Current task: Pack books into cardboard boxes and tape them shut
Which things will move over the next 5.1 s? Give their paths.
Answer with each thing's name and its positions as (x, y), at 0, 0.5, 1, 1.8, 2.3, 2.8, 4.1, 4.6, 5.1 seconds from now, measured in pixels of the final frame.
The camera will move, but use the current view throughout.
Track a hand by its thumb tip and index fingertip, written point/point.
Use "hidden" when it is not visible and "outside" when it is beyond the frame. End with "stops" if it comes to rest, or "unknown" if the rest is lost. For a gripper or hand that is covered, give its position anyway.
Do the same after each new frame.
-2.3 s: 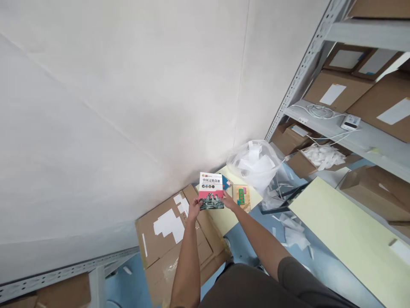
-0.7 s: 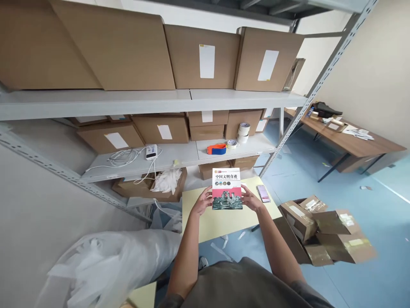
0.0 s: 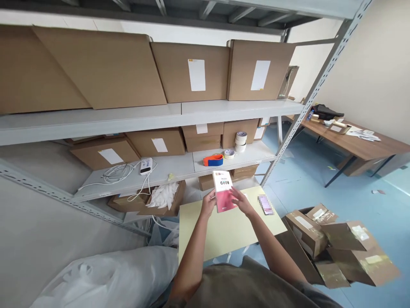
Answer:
pink and white book: (224, 191) (227, 188) (226, 178) (218, 201) (220, 216) (211, 216) (192, 219) stops
orange and blue tape dispenser: (213, 160) (213, 160) (213, 160) (213, 160) (213, 160) (213, 160) (213, 160) (213, 161) (220, 183)
left hand: (220, 198)/(219, 187) (216, 197)/(211, 187) (227, 190)/(221, 179) (209, 210)/(206, 203) (216, 225)/(212, 219) (208, 230)/(205, 222) (206, 189)/(205, 182) (198, 201)/(195, 193) (200, 212)/(199, 203)
right hand: (231, 201)/(230, 189) (242, 197)/(239, 190) (231, 196)/(230, 184) (232, 203)/(229, 198) (231, 215)/(231, 212) (218, 220)/(218, 218) (223, 181)/(221, 173) (215, 165)/(212, 163) (224, 190)/(222, 186)

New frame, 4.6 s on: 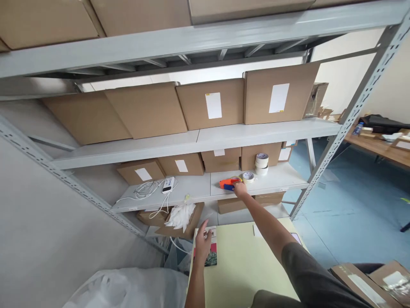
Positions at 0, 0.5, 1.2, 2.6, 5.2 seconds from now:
orange and blue tape dispenser: (230, 184) (236, 211) (288, 268) (291, 274) (291, 274)
translucent white foam sheet: hidden hidden hidden outside (227, 277)
left hand: (210, 229)/(209, 218) (212, 242)/(213, 231) (236, 262)/(235, 252) outside (197, 263)/(195, 274)
right hand: (232, 189)/(230, 185) (241, 220)/(239, 214) (294, 279)/(288, 271) outside (262, 260)/(263, 261)

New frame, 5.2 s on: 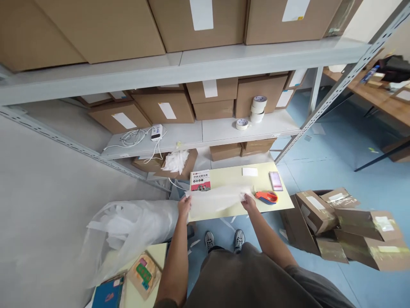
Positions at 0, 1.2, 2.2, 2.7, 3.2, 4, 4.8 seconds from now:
pink and white book: (200, 181) (200, 181) (198, 180) (207, 189) (209, 198) (215, 193) (230, 195)
translucent white foam sheet: (217, 199) (221, 193) (211, 192) (211, 192) (219, 194) (227, 190) (234, 193)
left hand: (191, 194)/(191, 201) (211, 207)/(212, 201) (187, 190)/(189, 184) (198, 201)/(199, 195) (202, 206)/(202, 203) (215, 199)/(214, 199) (232, 207)/(234, 201)
right hand: (245, 190)/(245, 191) (236, 211)/(235, 201) (204, 189)/(206, 182) (210, 194)/(214, 193) (213, 205)/(214, 198) (217, 194)/(217, 196) (234, 202)/(233, 201)

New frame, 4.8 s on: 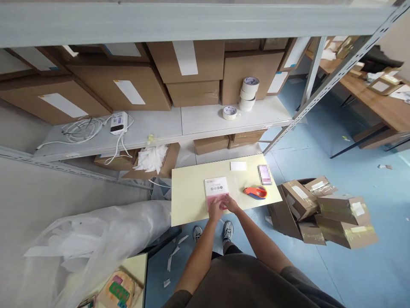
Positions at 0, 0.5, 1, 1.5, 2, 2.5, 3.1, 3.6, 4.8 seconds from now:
pink and white book: (217, 193) (205, 197) (196, 188) (207, 190) (195, 188) (180, 184) (187, 187) stops
translucent white foam sheet: (222, 192) (204, 195) (194, 187) (206, 189) (194, 188) (179, 185) (187, 187) stops
right hand: (222, 201)/(221, 200) (211, 197)/(210, 197) (198, 190)/(193, 196) (222, 191)/(220, 193) (209, 186)/(205, 189) (191, 184)/(192, 183) (181, 212)/(182, 199) (151, 287)/(147, 269) outside

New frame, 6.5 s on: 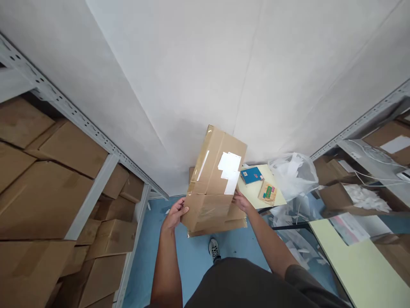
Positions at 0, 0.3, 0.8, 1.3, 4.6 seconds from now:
cardboard box with white label patches: (215, 181) (248, 180) (354, 211) (377, 233) outside
left hand: (188, 208)/(191, 199) (215, 203)/(211, 193) (293, 210)/(285, 190) (323, 211)/(320, 200) (402, 222)/(384, 217)
right hand: (233, 195)/(230, 187) (272, 202)/(269, 193) (382, 255)/(377, 239) (401, 281)/(401, 272) outside

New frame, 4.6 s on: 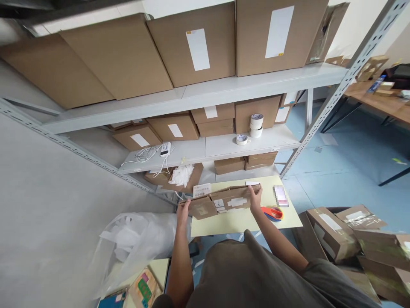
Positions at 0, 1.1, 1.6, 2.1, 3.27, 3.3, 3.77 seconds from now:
right hand: (250, 186)/(260, 183) (242, 192)/(244, 184) (242, 208)/(247, 198) (235, 212)/(238, 200) (236, 205)/(243, 198) (236, 205)/(242, 199) (235, 209)/(241, 203)

